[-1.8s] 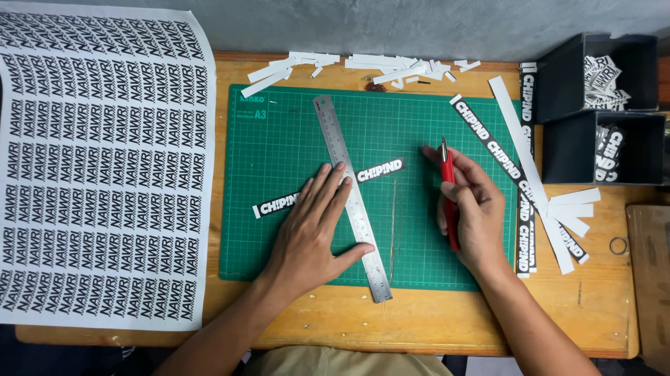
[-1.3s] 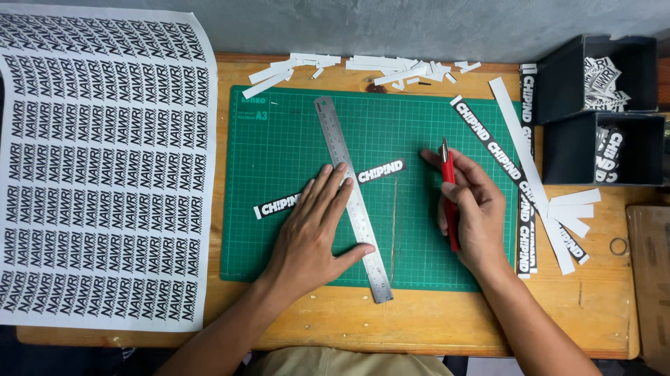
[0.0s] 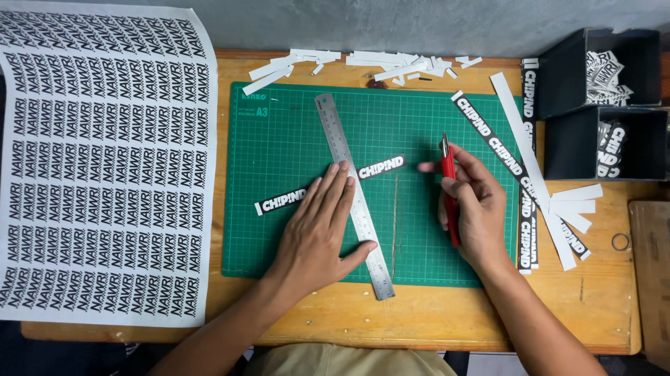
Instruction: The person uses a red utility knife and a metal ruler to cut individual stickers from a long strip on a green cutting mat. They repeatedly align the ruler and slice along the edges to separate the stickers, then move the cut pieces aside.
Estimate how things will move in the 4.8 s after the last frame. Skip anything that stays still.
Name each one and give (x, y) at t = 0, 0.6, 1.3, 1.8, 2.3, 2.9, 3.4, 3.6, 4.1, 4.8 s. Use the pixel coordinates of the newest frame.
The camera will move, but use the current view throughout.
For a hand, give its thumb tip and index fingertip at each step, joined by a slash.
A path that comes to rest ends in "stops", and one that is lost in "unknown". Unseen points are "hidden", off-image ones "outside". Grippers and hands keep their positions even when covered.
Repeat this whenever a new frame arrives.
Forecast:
red utility knife: (450, 189) (450, 188) (448, 189) (384, 193) (367, 192) (368, 208) (478, 246) (473, 264) (452, 252) (517, 193)
black CHIPIND sticker strip: (330, 186) (330, 185) (330, 185) (330, 186) (330, 186) (303, 194) stops
single CHIPIND sticker: hidden hidden hidden hidden hidden (394, 200) (394, 200) (409, 242) (400, 228) (474, 131)
left hand: (378, 244)/(354, 182) (378, 243)/(355, 181) (378, 245)/(355, 183) (376, 246)/(352, 183) (374, 250)/(352, 184) (375, 253)/(353, 187) (379, 260)/(386, 223) (386, 272)/(401, 246) (398, 277)/(410, 231) (478, 218)/(510, 151)
right hand: (446, 184)/(444, 146) (446, 183)/(446, 146) (443, 184)/(444, 146) (385, 214)/(380, 164) (378, 218)/(369, 169) (383, 246)/(372, 191) (471, 260)/(464, 223) (474, 279)/(458, 245) (455, 264)/(428, 224) (506, 198)/(514, 154)

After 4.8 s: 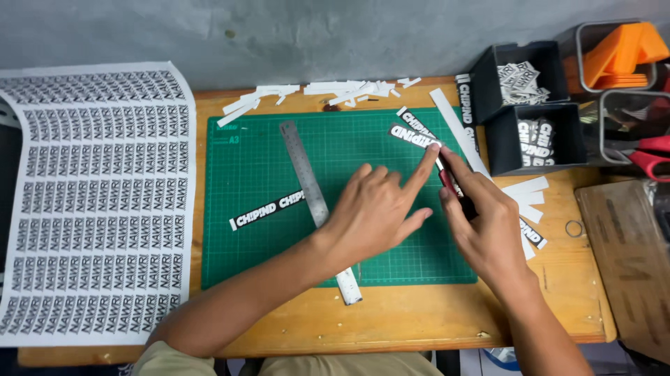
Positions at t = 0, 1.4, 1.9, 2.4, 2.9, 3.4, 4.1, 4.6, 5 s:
red utility knife: (451, 185) (441, 196) (397, 205) (391, 202) (343, 197) (342, 197) (377, 192) (377, 192) (383, 189)
black CHIPIND sticker strip: (272, 209) (269, 206) (288, 204) (303, 198) (308, 189) stops
left hand: (427, 214)/(437, 149) (352, 206)/(354, 186) (339, 247)/(290, 197) (321, 245)/(291, 202) (332, 234)/(310, 188) (328, 234)/(298, 191) stops
right hand: (443, 191)/(442, 151) (436, 207)/(438, 170) (394, 217)/(392, 187) (387, 215)/(387, 191) (339, 207)/(333, 176) (342, 212)/(335, 183) (372, 188)/(368, 165) (372, 189)/(369, 166) (379, 185)/(377, 161)

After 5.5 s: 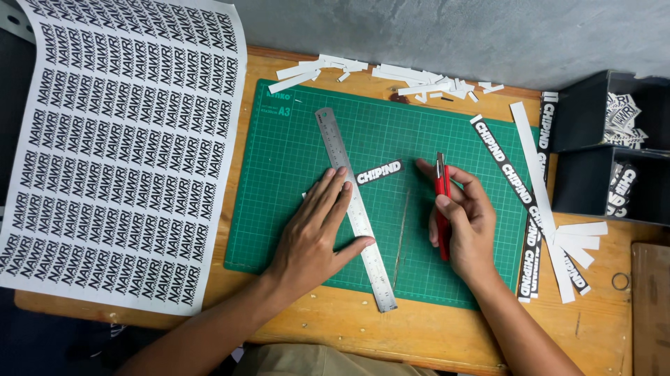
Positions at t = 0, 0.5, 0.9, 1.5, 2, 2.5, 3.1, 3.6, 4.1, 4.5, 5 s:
red utility knife: (443, 203) (442, 202) (439, 202) (378, 198) (362, 195) (398, 221) (444, 213) (435, 212) (436, 214) (439, 218) (472, 211)
black CHIPIND sticker strip: (353, 181) (354, 180) (354, 181) (355, 180) (353, 180) (326, 188) hidden hidden (319, 192) (337, 188) (384, 182)
single CHIPIND sticker: hidden hidden hidden hidden hidden (383, 185) (383, 185) (385, 186) (386, 186) (394, 186) (430, 180)
left hand: (376, 237)/(350, 186) (376, 237)/(351, 186) (376, 238)/(352, 187) (374, 241)/(354, 192) (367, 244)/(355, 197) (371, 240)/(355, 194) (367, 238)/(381, 190) (379, 244)/(383, 190) (398, 250)/(400, 193) (409, 255)/(413, 196) (415, 259)/(419, 194)
right hand: (442, 198)/(441, 170) (441, 198)/(441, 169) (435, 199)/(438, 169) (373, 215)/(370, 175) (376, 220)/(362, 177) (399, 243)/(394, 202) (444, 229)/(441, 198) (438, 228)/(435, 198) (438, 229)/(434, 199) (436, 232)/(434, 201) (468, 226)/(479, 194)

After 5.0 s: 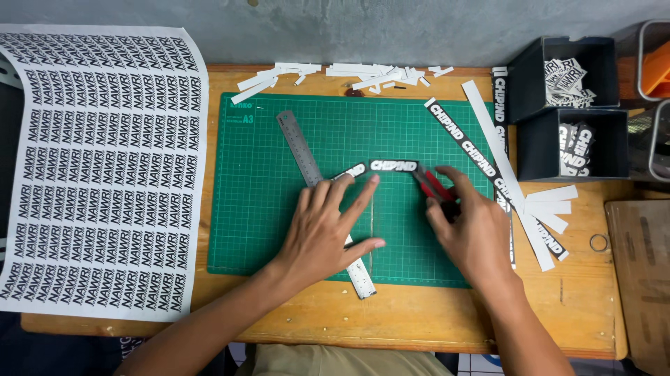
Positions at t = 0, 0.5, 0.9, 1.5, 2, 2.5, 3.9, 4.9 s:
red utility knife: (435, 190) (457, 169) (424, 188) (579, 187) (628, 202) (598, 171) (412, 184) (385, 201)
single CHIPIND sticker: (394, 166) (422, 132) (377, 158) (532, 126) (581, 133) hidden hidden hidden
left hand: (383, 242)/(376, 179) (372, 234)/(352, 187) (382, 230)/(373, 179) (513, 208)/(564, 143) (543, 196)/(594, 143) (460, 187)/(508, 132) (355, 226)/(347, 184) (359, 223)/(335, 167)
right hand: (434, 206)/(440, 173) (451, 186)/(462, 151) (417, 203)/(418, 169) (569, 201)/(597, 166) (620, 215)/(632, 186) (588, 182)/(605, 153) (414, 199)/(413, 179) (393, 212)/(385, 200)

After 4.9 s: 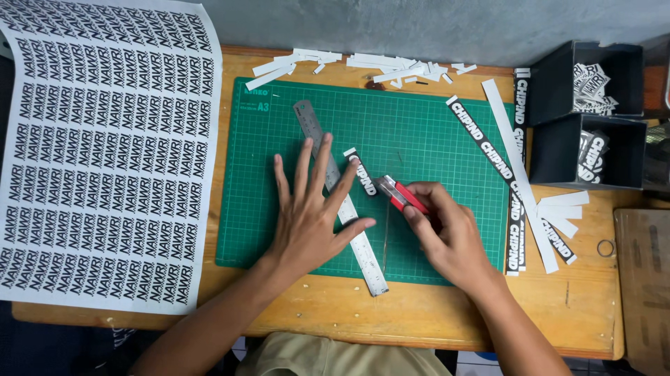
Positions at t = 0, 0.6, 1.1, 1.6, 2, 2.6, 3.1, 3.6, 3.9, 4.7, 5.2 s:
red utility knife: (404, 197) (390, 209) (389, 209) (404, 193) stops
metal ruler: (340, 197) (340, 197) (340, 197) (345, 192) (360, 183) (360, 183) (360, 183) (360, 179) (358, 177) stops
black CHIPIND sticker strip: (361, 173) (376, 168) (362, 186) (362, 185) (362, 185) (350, 173) (347, 171) hidden hidden hidden hidden
left hand: (377, 219)/(356, 160) (360, 211)/(373, 183) (360, 216)/(358, 175) (382, 215)/(352, 144) (386, 208)/(364, 143) (333, 179)/(342, 174) (357, 205)/(357, 176) (374, 205)/(356, 161) (376, 205)/(356, 160) stops
right hand: (411, 209)/(404, 197) (399, 219)/(387, 210) (394, 212)/(384, 203) (410, 206)/(401, 196) (414, 200)/(407, 191) (418, 199)/(410, 190) (414, 201)/(406, 191) stops

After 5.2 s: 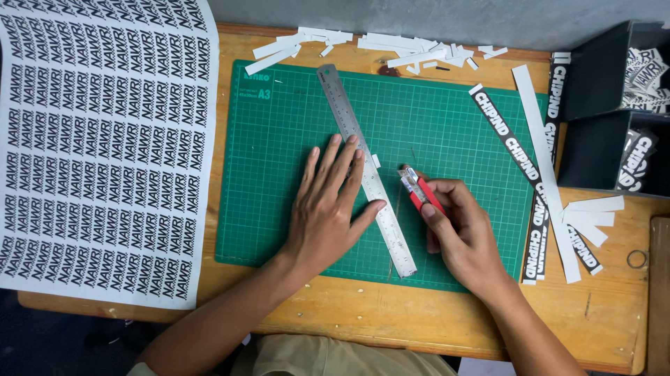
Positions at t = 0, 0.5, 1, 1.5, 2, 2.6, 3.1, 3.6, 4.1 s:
red utility knife: (422, 193) (421, 194) (421, 194) (422, 186) (389, 178) (400, 196) (385, 181) (402, 196) (397, 202)
left hand: (387, 201)/(363, 153) (386, 200)/(364, 151) (386, 199)/(365, 166) (390, 201)/(371, 170) (388, 205)/(371, 171) (384, 208)/(371, 171) (382, 212)/(372, 172) (382, 210)/(368, 171) (343, 194)/(350, 170)
right hand: (427, 207)/(420, 193) (428, 208)/(421, 196) (428, 208)/(419, 194) (422, 206)/(427, 176) (394, 206)/(393, 162) (403, 218)/(396, 180) (396, 205)/(387, 161) (409, 220)/(399, 182) (395, 219)/(386, 185)

